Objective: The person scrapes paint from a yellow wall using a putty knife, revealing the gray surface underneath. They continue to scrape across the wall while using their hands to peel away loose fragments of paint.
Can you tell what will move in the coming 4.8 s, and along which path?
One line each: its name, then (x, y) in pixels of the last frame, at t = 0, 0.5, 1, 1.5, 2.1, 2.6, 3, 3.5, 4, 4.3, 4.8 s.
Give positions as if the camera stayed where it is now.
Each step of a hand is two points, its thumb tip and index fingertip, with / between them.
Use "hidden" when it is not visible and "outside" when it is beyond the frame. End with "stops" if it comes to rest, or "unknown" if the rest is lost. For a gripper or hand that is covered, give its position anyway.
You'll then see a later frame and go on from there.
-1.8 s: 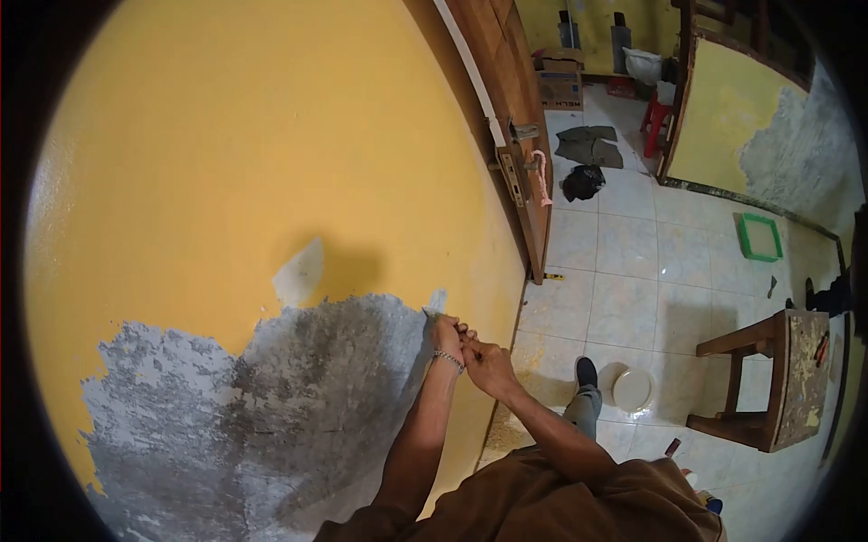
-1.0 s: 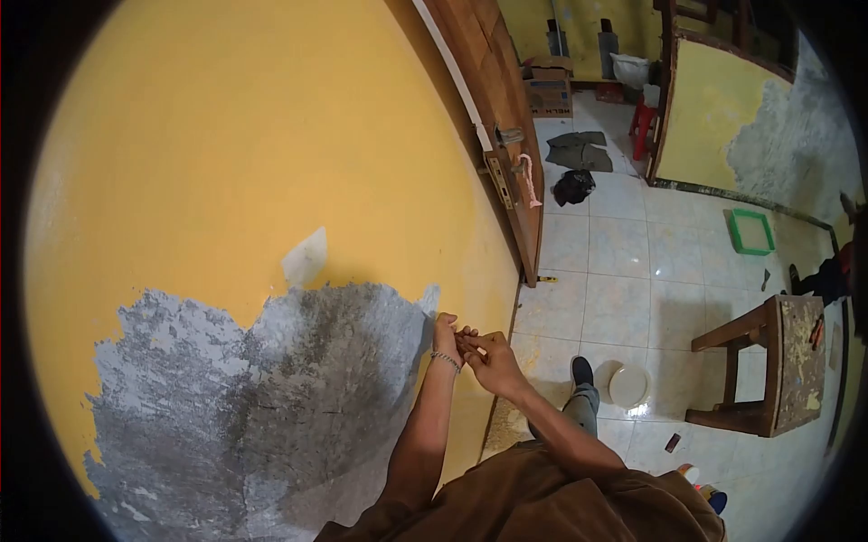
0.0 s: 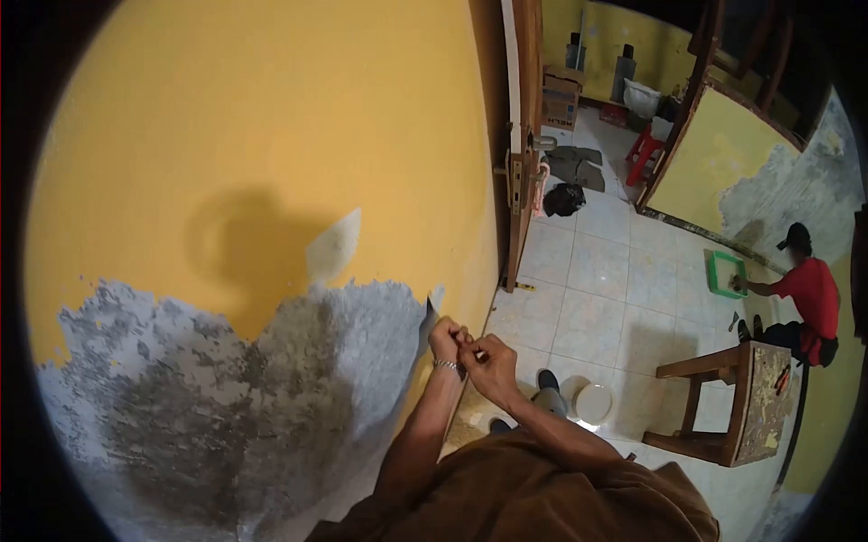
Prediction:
metal putty knife: (437, 316) (440, 315) (441, 308) (455, 294) (458, 286) (433, 331) (432, 322) (435, 324) (434, 315) (435, 313) (435, 307)
left hand: (455, 323)/(452, 335) (458, 317)/(457, 329) (460, 308)/(458, 318) (468, 295)/(466, 306) (471, 288)/(468, 299) (449, 331)/(448, 343) (448, 327)/(445, 338) (452, 323)/(449, 333) (453, 320)/(450, 333) stops
right hand: (470, 354)/(470, 349) (474, 347)/(474, 345) (474, 337)/(475, 335) (483, 322)/(483, 320) (484, 316)/(485, 316) (466, 365)/(466, 363) (464, 362)/(464, 358) (470, 356)/(471, 355) (465, 357)/(472, 358) (466, 353)/(469, 352) (467, 347)/(470, 348)

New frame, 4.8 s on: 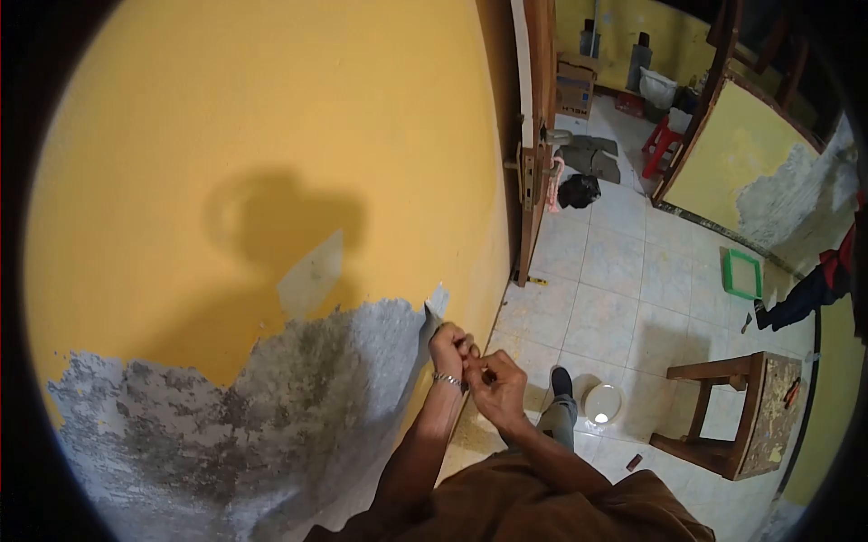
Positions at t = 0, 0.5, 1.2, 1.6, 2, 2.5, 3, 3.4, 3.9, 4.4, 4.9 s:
metal putty knife: (437, 320) (441, 315) (443, 299) (450, 302) (449, 346) (470, 303) (458, 340) (458, 336) (473, 305) (439, 354) (425, 337)
left hand: (455, 327)/(454, 340) (457, 321)/(455, 335) (459, 308)/(454, 322) (465, 303)/(462, 317) (442, 383)/(451, 381) (418, 449)/(422, 445) (426, 426)/(430, 421) (431, 417)/(433, 412) (431, 413)/(433, 407) (458, 334)/(467, 338) (442, 335)/(441, 345)
right hand: (469, 365)/(473, 366) (473, 360)/(478, 362) (472, 346)/(476, 348) (478, 341)/(482, 343) (470, 363)/(473, 365) (481, 329)/(485, 336) (477, 353)/(482, 360) (476, 351)/(480, 358) (483, 336)/(488, 341) (471, 384)/(474, 379) (458, 389)/(464, 388)

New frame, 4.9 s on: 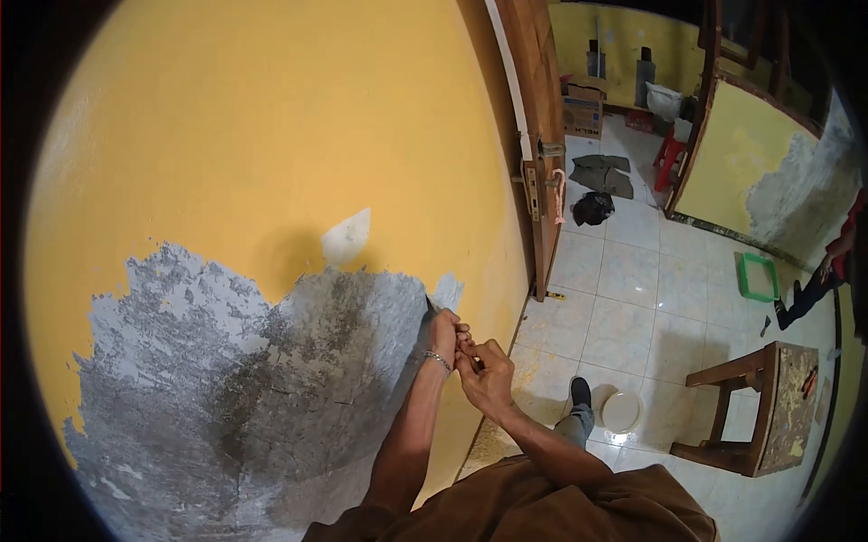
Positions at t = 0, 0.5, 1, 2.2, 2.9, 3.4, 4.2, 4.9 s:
metal putty knife: (435, 312) (439, 306) (435, 304) (442, 303) (436, 299) (432, 294) (441, 298) (450, 284)
left hand: (451, 314)/(451, 323) (460, 309)/(460, 318) (454, 310)/(447, 321) (459, 303)/(455, 317) (453, 302)/(448, 316) (449, 301)/(441, 313) (460, 301)/(453, 313) (466, 296)/(460, 309)
right hand: (463, 355)/(467, 354) (474, 350)/(478, 348) (465, 347)/(469, 346) (472, 338)/(476, 337) (466, 341)/(469, 341) (462, 340)/(465, 339) (474, 334)/(478, 334) (480, 328)/(483, 329)

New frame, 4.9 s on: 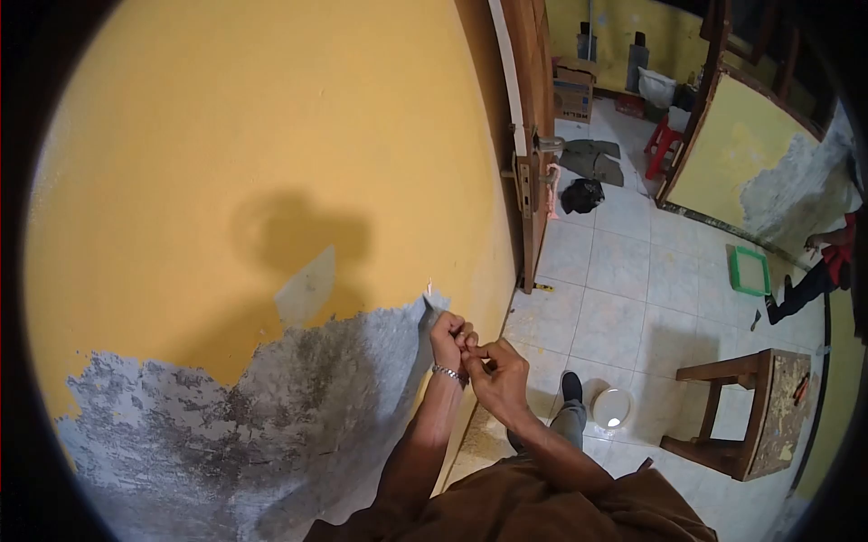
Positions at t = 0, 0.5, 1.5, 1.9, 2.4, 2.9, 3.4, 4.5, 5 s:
metal putty knife: (437, 310) (436, 306) (437, 299) (443, 294) (439, 295) (463, 300) (436, 354) (427, 316) (424, 310)
left hand: (455, 321)/(449, 337) (455, 309)/(451, 322) (456, 308)/(448, 321) (459, 299)/(455, 311) (455, 299)/(448, 316) (433, 384)/(454, 383) (437, 372)/(455, 365) (445, 317)/(441, 327) (449, 319)/(443, 319)
right hand: (472, 362)/(475, 362) (472, 353)/(476, 353) (472, 347)/(477, 346) (477, 337)/(480, 336) (468, 343)/(472, 347) (472, 332)/(474, 338) (460, 384)/(467, 377) (461, 365)/(466, 368) (463, 360)/(467, 359)

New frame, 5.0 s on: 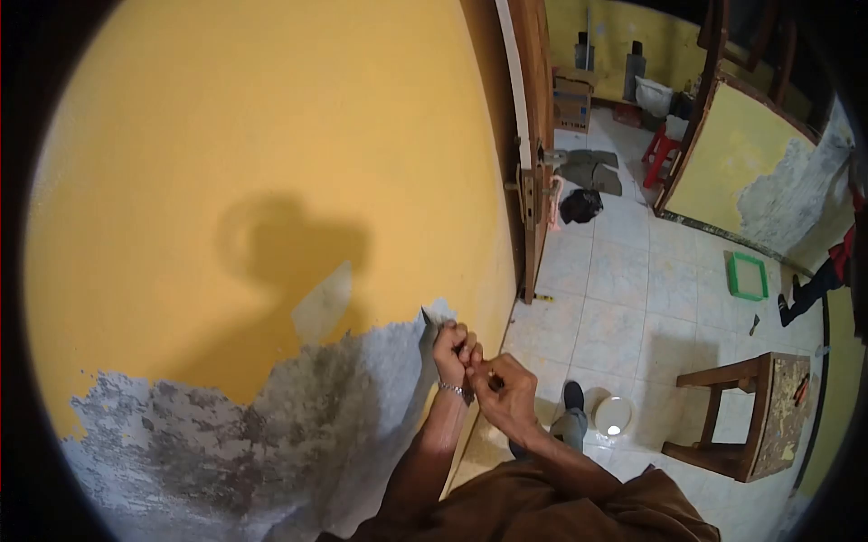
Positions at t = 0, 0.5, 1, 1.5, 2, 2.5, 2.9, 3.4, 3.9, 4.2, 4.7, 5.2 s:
metal putty knife: (434, 324) (436, 322) (439, 321) (437, 333) (444, 323) (444, 298) (439, 332) (420, 364) (420, 352) (417, 349) (417, 348) (422, 341)
left hand: (458, 332)/(452, 333) (457, 328)/(452, 332) (457, 326)/(451, 338) (457, 329)/(452, 346) (461, 320)/(455, 334) (458, 304)/(455, 318) (457, 332)/(452, 342) (440, 358)/(438, 368) (444, 348)/(437, 363) (441, 349)/(437, 363) (441, 344)/(439, 359) (448, 339)/(442, 357)
right hand: (474, 372)/(478, 372) (478, 371)/(480, 370) (476, 370)/(480, 369) (478, 370)/(481, 370) (481, 365)/(485, 363) (478, 348)/(480, 351) (469, 383)/(475, 378) (461, 416)/(464, 406) (463, 402)/(467, 397) (462, 401)/(465, 397) (465, 401)/(471, 400) (473, 396)/(476, 391)

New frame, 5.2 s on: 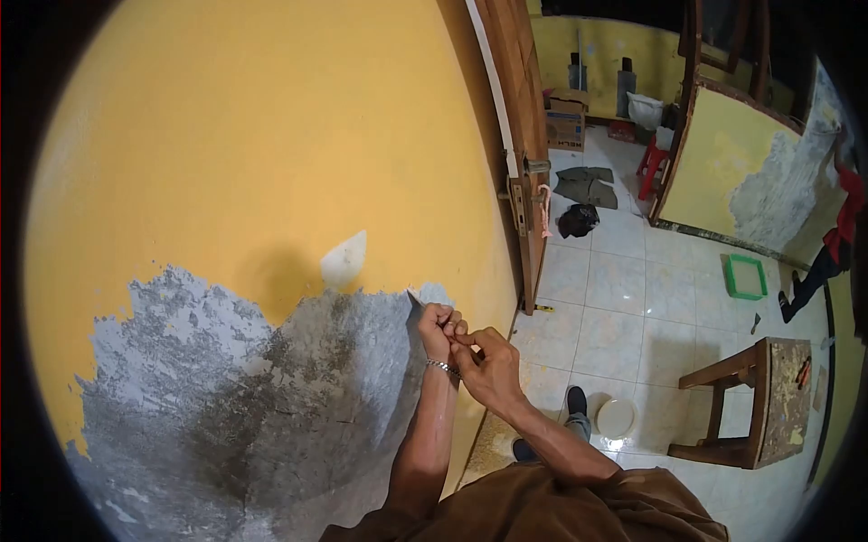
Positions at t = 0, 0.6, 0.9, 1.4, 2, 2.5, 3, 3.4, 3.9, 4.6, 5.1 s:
metal putty knife: (420, 306) (418, 295) (422, 293) (422, 312) (427, 291) (430, 305) (436, 293) (438, 294) (443, 304) (437, 282) (438, 290)
left hand: (443, 308)/(438, 323) (435, 302)/(431, 312) (440, 300)/(436, 309) (444, 312)/(440, 311) (444, 297)/(439, 309) (447, 302)/(443, 317) (454, 299)/(449, 310) (456, 294)/(452, 306) (458, 302)/(455, 316) (452, 285)/(449, 299) (454, 290)/(450, 305)
right hand: (463, 351)/(466, 348) (451, 348)/(453, 345) (458, 342)/(462, 342) (463, 348)/(464, 342) (459, 336)/(463, 333) (467, 341)/(470, 339) (470, 333)/(473, 330) (469, 323)/(474, 325) (477, 333)/(479, 331) (470, 318)/(474, 319) (476, 328)/(477, 325)

